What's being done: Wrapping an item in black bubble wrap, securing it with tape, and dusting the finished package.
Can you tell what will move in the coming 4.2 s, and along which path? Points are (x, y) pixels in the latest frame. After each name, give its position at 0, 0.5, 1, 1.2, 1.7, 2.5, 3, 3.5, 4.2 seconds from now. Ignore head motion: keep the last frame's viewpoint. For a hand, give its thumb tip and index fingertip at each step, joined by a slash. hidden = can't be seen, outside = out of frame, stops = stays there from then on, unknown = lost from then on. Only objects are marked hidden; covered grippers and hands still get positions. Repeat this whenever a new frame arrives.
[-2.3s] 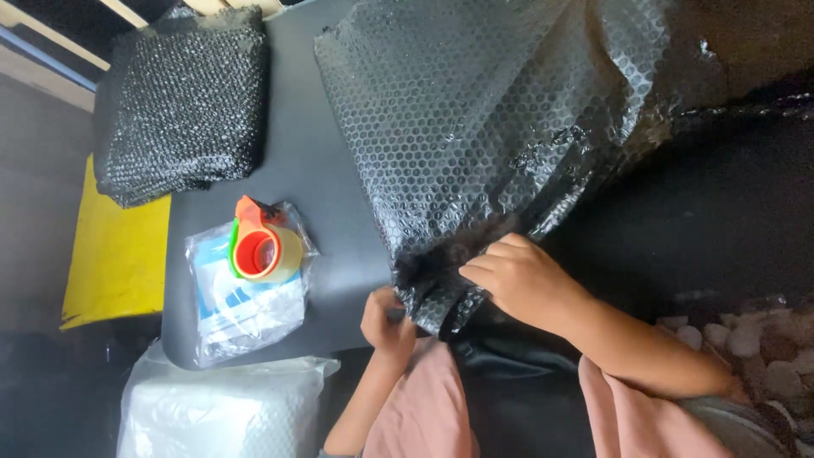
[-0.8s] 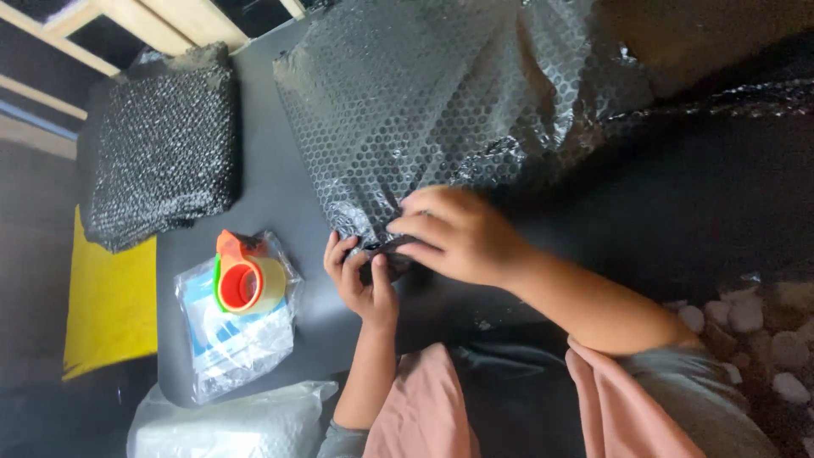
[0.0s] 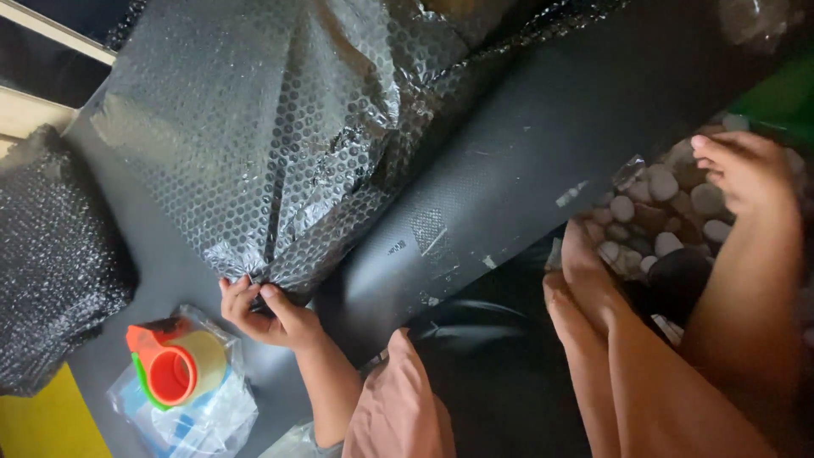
large black bubble-wrapped package: (280, 121) (268, 144) (271, 130) (262, 123) (290, 124) (302, 125) (297, 115) (292, 119) (292, 97)
piece of clear tape: (715, 129) (506, 223) (276, 242) (249, 268) hidden hidden hidden hidden hidden
left hand: (260, 291)/(260, 292) (257, 291)/(255, 288) (264, 285)/(261, 285) (265, 285)/(265, 285) (360, 265)/(302, 252) (356, 277)/(301, 239) (471, 251)/(474, 244) (475, 281)/(473, 282) (508, 196)/(512, 192)
right hand: (698, 141)/(698, 140) (513, 210)/(517, 213) (278, 249)/(249, 219) (277, 266)/(219, 255) (441, 119)/(440, 100) (565, 235)/(558, 201) (537, 231)/(542, 213) (493, 250)/(456, 214) (496, 174)/(537, 140)

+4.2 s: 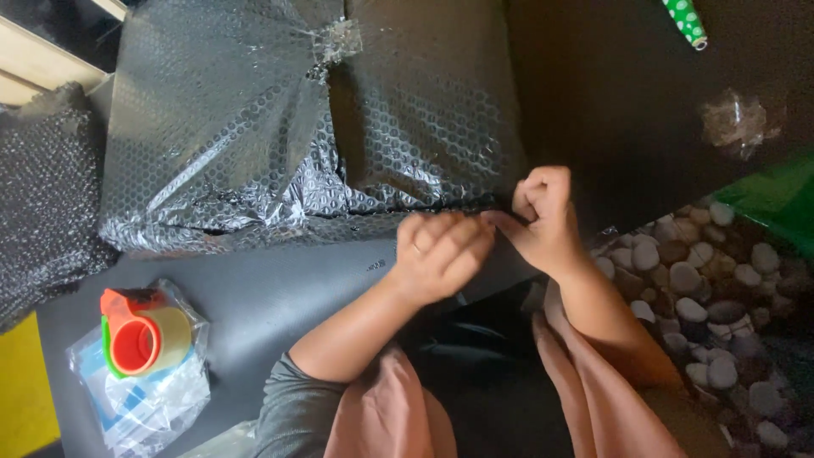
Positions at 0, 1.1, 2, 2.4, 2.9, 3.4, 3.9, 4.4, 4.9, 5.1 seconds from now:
large black bubble-wrapped package: (315, 108) (313, 121) (339, 93) (352, 87) (331, 83) (334, 85) (315, 86) stops
feather duster with green handle: (683, 18) (683, 18) (683, 18) (683, 18) (683, 18) outside outside outside outside outside
piece of clear tape: (604, 234) (616, 252) (507, 136) (519, 138) (540, 79) stops
left hand: (490, 237)/(494, 235) (539, 200)/(550, 155) (539, 200)/(548, 163) (208, 234)/(208, 226) (162, 262)/(156, 237) (162, 264)/(173, 236) (180, 265)/(187, 251) (165, 241)/(182, 228) (105, 210)/(127, 193) (106, 206)/(125, 191)
right hand: (486, 215)/(528, 192) (624, 254)/(632, 267) (499, 139)/(503, 111) (513, 162)/(513, 124) (623, 19)/outside outside (383, 77)/(363, 73) (370, 34)/(351, 17) (378, 20)/outside (419, 99)/(393, 76)

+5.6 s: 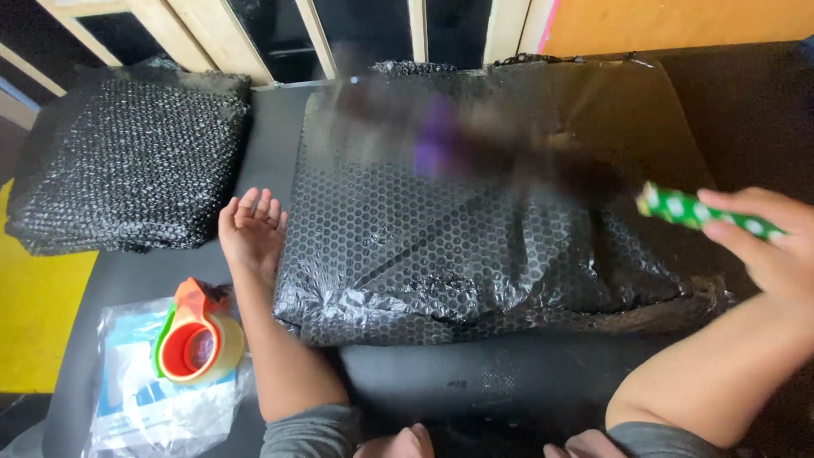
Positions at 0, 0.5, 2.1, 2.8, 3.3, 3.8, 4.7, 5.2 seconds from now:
feather duster with green handle: (560, 172) (656, 124) (685, 211) (722, 151) (703, 214) (804, 77) (525, 87) (523, 87)
right hand: (704, 224)/(703, 192) (769, 200)/(772, 178) outside outside outside (776, 128)/(806, 105) (617, 113)/(637, 99) (611, 116)/(632, 102)

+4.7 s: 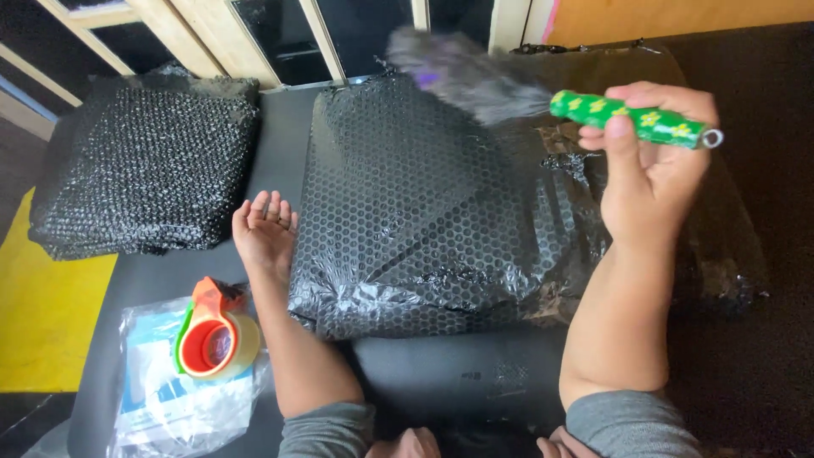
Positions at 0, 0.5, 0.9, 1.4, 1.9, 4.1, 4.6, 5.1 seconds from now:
feather duster with green handle: (534, 99) (545, 87) (624, 81) (397, 188) (375, 236) hidden hidden hidden
left hand: (250, 203)/(264, 196) (249, 201)/(263, 196) (246, 203)/(258, 197) (220, 222)/(229, 219) (220, 228)/(227, 224) (220, 223)/(222, 224) (223, 223)/(228, 223) (240, 214)/(243, 216)
right hand: (627, 112)/(646, 97) (621, 117)/(642, 101) (637, 109)/(650, 103) (474, 230)/(476, 206) (469, 278)/(458, 258) unknown

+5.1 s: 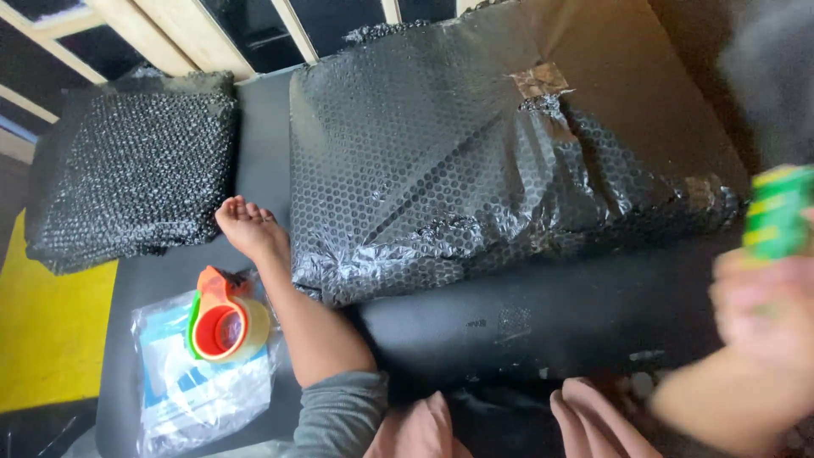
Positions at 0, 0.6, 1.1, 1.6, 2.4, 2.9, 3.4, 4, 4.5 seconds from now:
large black bubble-wrapped package: (496, 150) (496, 150) (496, 150) (496, 150) (496, 150) (504, 164) (480, 142) (473, 134) (481, 163)
feather duster with green handle: hidden (595, 233) (453, 297) (653, 198) (780, 200) (801, 198) stops
left hand: (229, 201)/(233, 203) (228, 210)/(231, 210) (229, 211)/(232, 213) (229, 213)/(233, 215) (206, 232)/(212, 227) (219, 271)/(261, 249) (252, 229)/(173, 205) (278, 247)/(292, 227) (259, 253)/(279, 241)

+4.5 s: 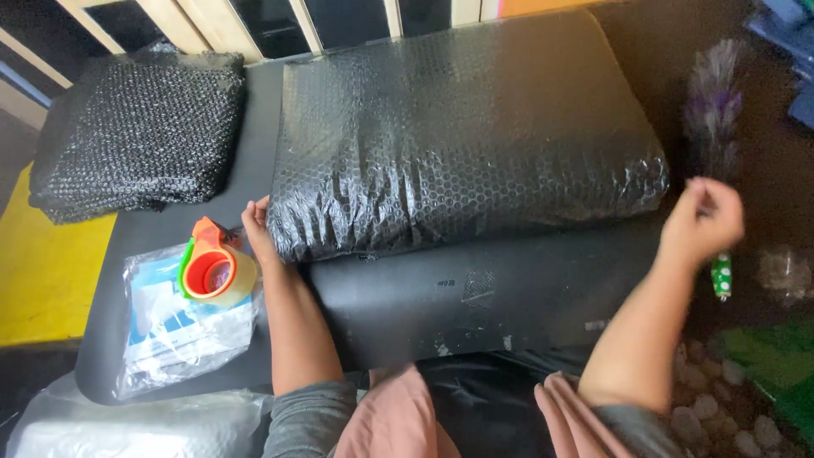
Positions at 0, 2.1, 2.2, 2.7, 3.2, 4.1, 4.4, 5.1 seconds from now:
large black bubble-wrapped package: (460, 137) (452, 114) stops
feather duster with green handle: (716, 159) (421, 123) (427, 84) (512, 110) (518, 119) (559, 32) (618, 119) (625, 161)
left hand: (252, 202)/(272, 194) (227, 158)/(234, 154) (228, 155)/(237, 151) stops
right hand: (698, 186)/(700, 179) (526, 109)/(521, 92) (524, 96)/(522, 77) (622, 107)/(618, 88) (644, 107)/(634, 93) (648, 73)/(648, 58) (771, 103)/(766, 99) (780, 111)/(771, 103)

